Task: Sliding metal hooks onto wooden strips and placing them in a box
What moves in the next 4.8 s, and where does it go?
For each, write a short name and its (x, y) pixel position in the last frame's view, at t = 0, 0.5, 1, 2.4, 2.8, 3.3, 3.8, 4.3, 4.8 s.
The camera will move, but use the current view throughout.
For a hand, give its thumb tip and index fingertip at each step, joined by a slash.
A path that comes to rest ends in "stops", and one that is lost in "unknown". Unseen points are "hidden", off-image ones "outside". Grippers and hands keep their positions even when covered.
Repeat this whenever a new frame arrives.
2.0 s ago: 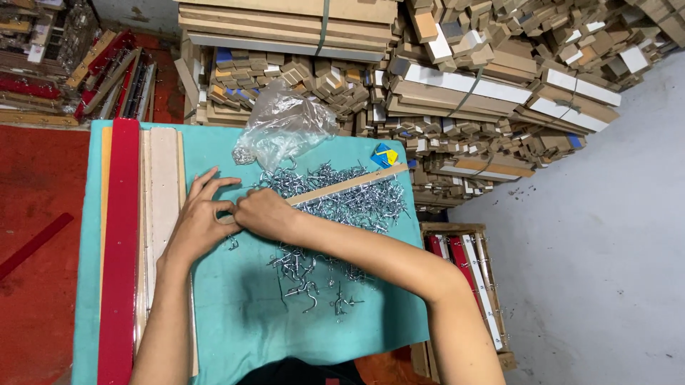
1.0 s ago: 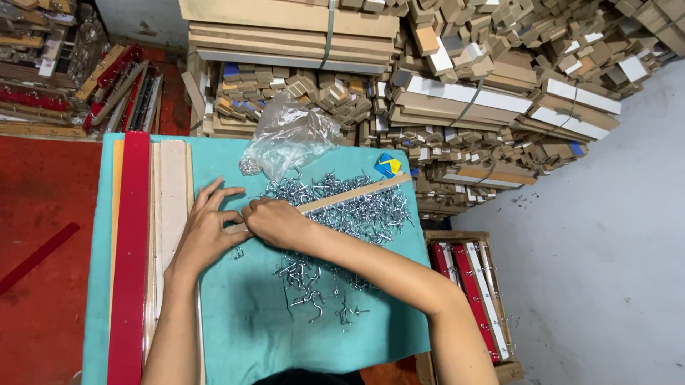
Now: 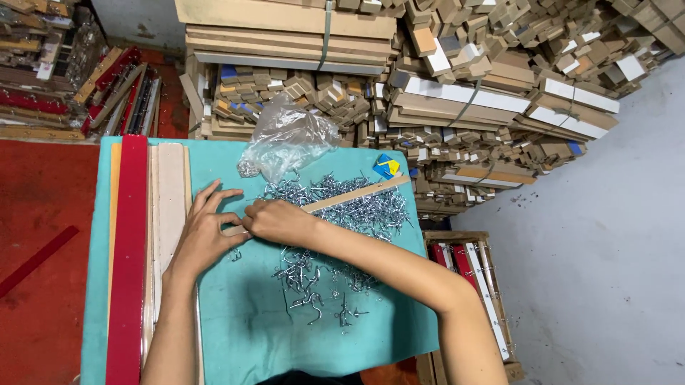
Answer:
right hand: (255, 224)/(255, 224) (246, 222)/(248, 226) (251, 226)/(250, 224) (249, 223)/(256, 227) (248, 224)/(250, 221) (242, 222)/(239, 221) (242, 225)/(257, 221) (257, 225)/(262, 229) (248, 223)/(249, 222)

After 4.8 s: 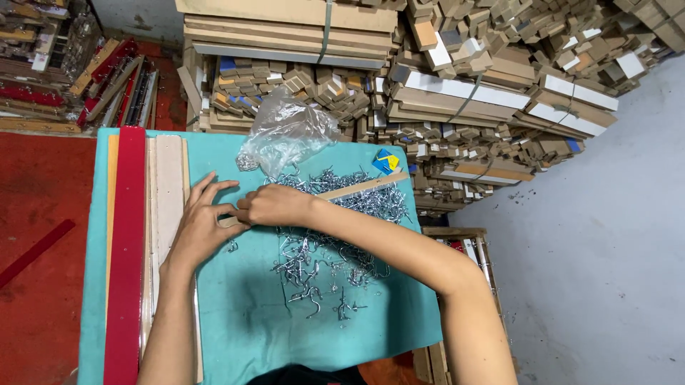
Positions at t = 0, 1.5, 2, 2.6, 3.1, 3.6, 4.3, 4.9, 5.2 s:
white-faced wooden strip: (317, 198) (315, 197) (314, 198) (313, 199) (317, 197) (322, 198) (352, 208) (527, 235) (551, 259)
metal screw hook: hidden hidden hidden (249, 221) (248, 221) (228, 234) (226, 221) (394, 185) (470, 204)
left hand: (247, 230)/(241, 219) (246, 229)/(242, 220) (246, 228)/(243, 218) (246, 228)/(243, 219) (249, 227)/(245, 217) (239, 219)/(236, 215) (329, 221)/(322, 201) (466, 238)/(458, 232) (501, 278)/(511, 260)
right hand: (248, 216)/(249, 215) (254, 215)/(252, 212) (244, 215)/(255, 215) (248, 217)/(253, 214) (251, 215)/(256, 213) (332, 216)/(320, 197) (336, 203)/(338, 189) (453, 245)/(469, 233) (490, 278)/(508, 271)

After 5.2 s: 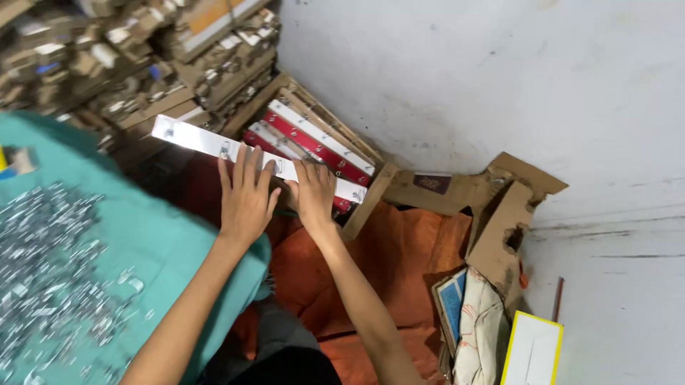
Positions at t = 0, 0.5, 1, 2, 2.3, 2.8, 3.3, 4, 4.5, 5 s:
white-faced wooden strip: (260, 160) (309, 182) (313, 176) (291, 186) stops
metal screw hook: (168, 130) (263, 142) hidden hidden hidden hidden hidden hidden hidden hidden
left hand: (280, 188)/(272, 162) (301, 214)/(302, 189) (295, 192)/(294, 166) outside outside outside outside outside outside outside
right hand: (288, 183)/(296, 161) (317, 194)/(326, 183) (298, 182)/(302, 169) outside outside outside outside outside outside outside

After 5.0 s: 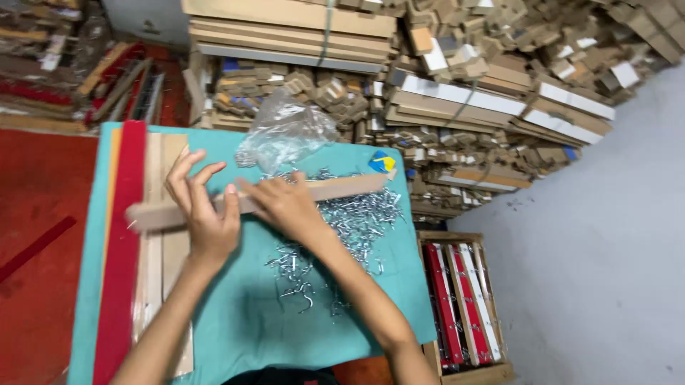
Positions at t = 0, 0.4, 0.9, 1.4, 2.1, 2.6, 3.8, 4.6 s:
pale beige wooden strip: (260, 200) (240, 202) (240, 200) (222, 197) (223, 203) (222, 202) (222, 204) (217, 210)
metal screw hook: hidden hidden hidden hidden (297, 220) (335, 193) (341, 197) (338, 189)
left hand: (233, 184)/(224, 166) (248, 202)/(236, 175) (255, 213)/(238, 192) (245, 210)/(227, 185) (239, 215)/(235, 189) (239, 214)/(235, 190) (239, 214)/(234, 192) (236, 218)/(236, 197)
right hand: (255, 209)/(242, 184) (241, 215)/(240, 186) (293, 206)/(288, 181) (303, 224)/(300, 224) (296, 226)/(296, 223) (338, 199)/(331, 203) (344, 204)/(343, 205) (341, 195)/(341, 199)

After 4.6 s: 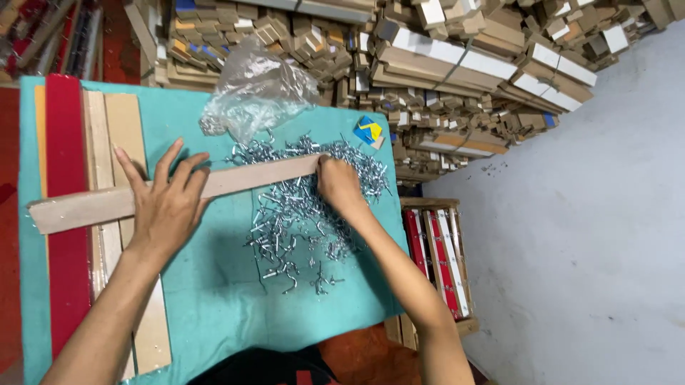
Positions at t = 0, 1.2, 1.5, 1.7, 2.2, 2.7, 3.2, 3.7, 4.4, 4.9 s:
pale beige wooden strip: (184, 189) (186, 183) (186, 183) (186, 183) (188, 184) (187, 186) (187, 188) (217, 178) stops
metal screw hook: (321, 160) (319, 156) (319, 158) (319, 157) (320, 159) (319, 160) (318, 160) (331, 140) stops
metal screw hook: hidden hidden (271, 206) (284, 187) (286, 188) (283, 174) (279, 166) (294, 154) stops
left hand: (207, 197)/(205, 173) (225, 186)/(204, 165) (224, 187)/(203, 165) (225, 187)/(204, 165) (227, 189)/(206, 168) (226, 191)/(207, 170) (229, 190)/(212, 169) (210, 194)/(194, 172) (215, 199)/(199, 174) (216, 196)/(200, 173)
right hand: (325, 167)/(325, 170) (274, 205)/(275, 202) (272, 216)/(275, 209) (285, 189)/(286, 182) (289, 186)/(285, 198) (287, 183)/(287, 185) (279, 179)/(285, 178) (293, 161)/(299, 164) (259, 199)/(264, 198) (255, 185)/(264, 185)

